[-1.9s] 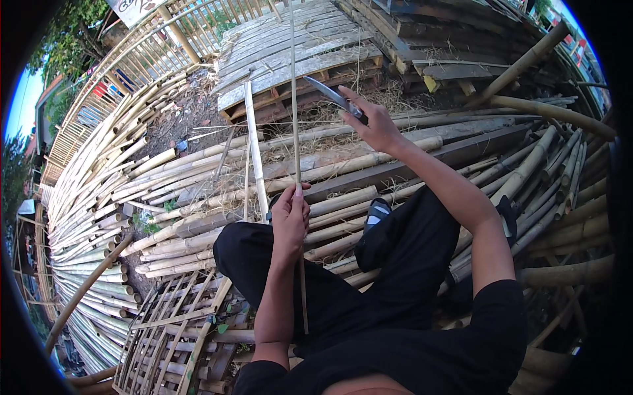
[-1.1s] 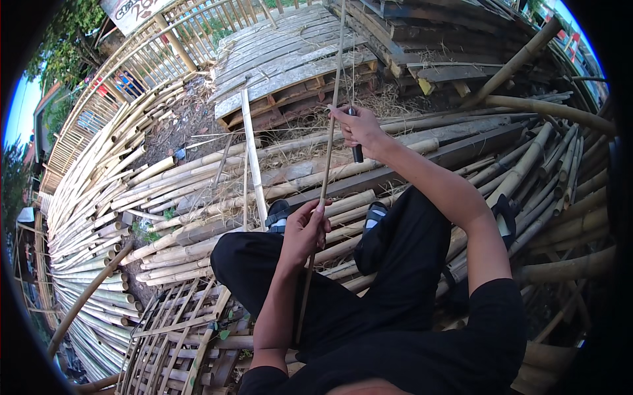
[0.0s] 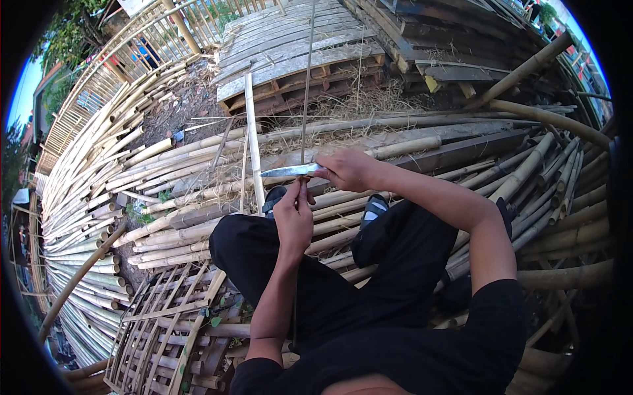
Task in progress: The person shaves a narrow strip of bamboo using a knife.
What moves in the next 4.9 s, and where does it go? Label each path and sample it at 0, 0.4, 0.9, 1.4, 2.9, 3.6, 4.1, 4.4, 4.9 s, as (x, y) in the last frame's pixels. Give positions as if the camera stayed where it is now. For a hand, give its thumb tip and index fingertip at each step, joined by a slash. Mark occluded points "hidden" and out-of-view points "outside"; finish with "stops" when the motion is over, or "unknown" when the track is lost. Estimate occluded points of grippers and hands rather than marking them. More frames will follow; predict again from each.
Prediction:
long narrow bamboo strip: (303, 160) (299, 170) (311, 172) (324, 173) (335, 163) (311, 178) (308, 174) (302, 170) (317, 172)
black-handled steel knife: (307, 170) (313, 125) (350, 102) (355, 111) (356, 123) (313, 165) (316, 158) (359, 76) (342, 125)
left hand: (303, 188)/(308, 181) (302, 190)/(306, 185) (312, 191)/(317, 183) (325, 194)/(328, 189) (337, 176)/(339, 182) (314, 172)/(315, 171) (310, 171)/(310, 167) (305, 177)/(309, 171) (323, 176)/(324, 169)
right hand: (316, 175)/(326, 169) (325, 127)/(336, 133) (343, 99)/(344, 118) (336, 107)/(342, 117) (338, 121)/(339, 136) (323, 171)/(333, 168) (321, 163)/(334, 162) (358, 92)/(365, 106) (324, 124)/(328, 136)

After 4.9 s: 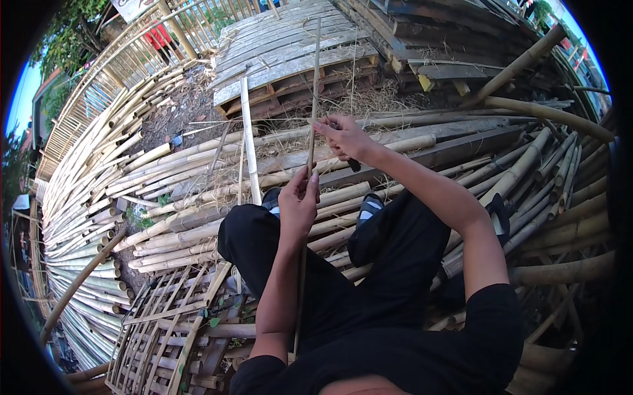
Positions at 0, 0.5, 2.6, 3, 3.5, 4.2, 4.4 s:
black-handled steel knife: (332, 125) (318, 141) (311, 156) (315, 145) (356, 83) (321, 128) (330, 117)
left hand: (315, 175)/(316, 169) (308, 169)/(316, 168) (303, 172)/(301, 165) (307, 175)/(308, 170) (309, 179)/(311, 176) (313, 178)/(313, 171) (314, 181)/(314, 172)
right hand: (315, 125)/(320, 137) (318, 158)/(331, 158) (331, 145)/(335, 143) (338, 134)/(341, 133) (361, 102)/(369, 106) (334, 136)/(342, 137) (342, 127)/(349, 128)

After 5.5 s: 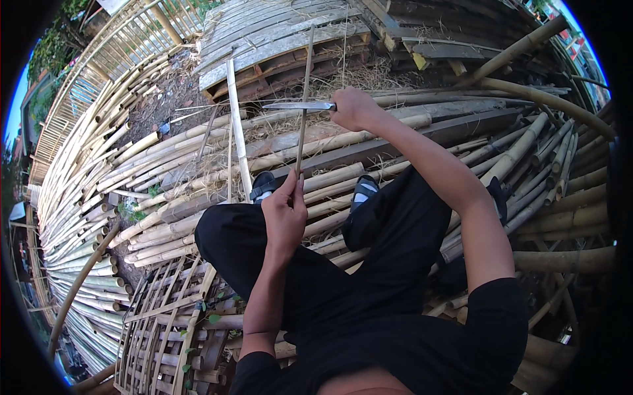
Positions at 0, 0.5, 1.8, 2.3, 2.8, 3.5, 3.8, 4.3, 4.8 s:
long narrow bamboo strip: (298, 172) (294, 171) (323, 171) (322, 171) (309, 166) stops
black-handled steel knife: (316, 106) (380, 68) (379, 59) (364, 73) (356, 59) (353, 63) (355, 66) (352, 71) (351, 70)
left hand: (302, 182)/(301, 170) (298, 178)/(300, 173) (324, 194)/(321, 186) (321, 191)/(321, 187) (310, 184)/(310, 181) stops
right hand: (337, 106)/(344, 107) (367, 68)/(373, 81) (361, 58)/(350, 65) (348, 69)/(351, 80) (352, 67)/(360, 43) (349, 73)/(356, 41) (350, 75)/(354, 39) (347, 83)/(349, 43) (347, 81)/(351, 43)

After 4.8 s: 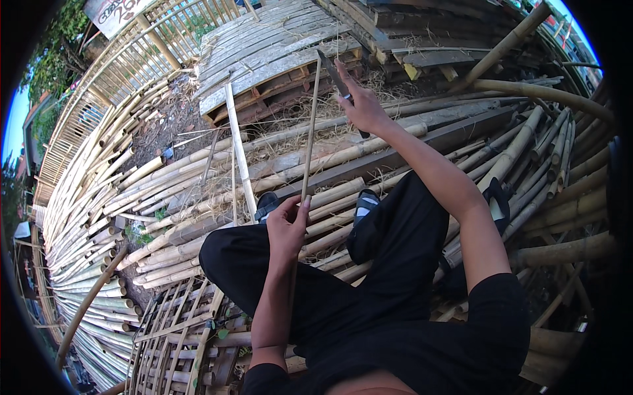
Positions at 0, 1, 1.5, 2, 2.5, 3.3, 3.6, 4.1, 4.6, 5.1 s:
black-handled steel knife: (342, 88) (344, 83) (348, 83) (336, 83) (336, 83) (340, 80) (345, 75) (343, 81) (338, 87) (361, 74)
right hand: (339, 99)/(340, 61) (341, 92)/(348, 74) (345, 83)/(335, 86) (339, 87)/(345, 96) (341, 82)/(350, 89) (341, 84)/(352, 93) (343, 80)/(353, 89) (342, 81)/(353, 90) (342, 85)/(351, 93) (349, 71)/(350, 90)

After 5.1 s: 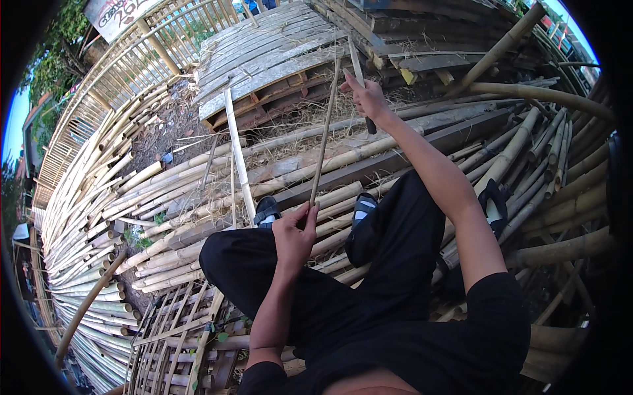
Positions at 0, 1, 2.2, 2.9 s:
long narrow bamboo strip: (315, 190) (302, 191) (295, 189) (300, 187)
black-handled steel knife: (360, 79) (311, 120) (307, 130) (315, 118)
left hand: (316, 208)/(310, 202) (307, 198)/(308, 188) (298, 196)/(295, 188) (303, 199)/(300, 188)
right hand: (349, 75)/(349, 94) (316, 122)/(326, 126) (305, 133)/(320, 129) (317, 122)/(329, 124)

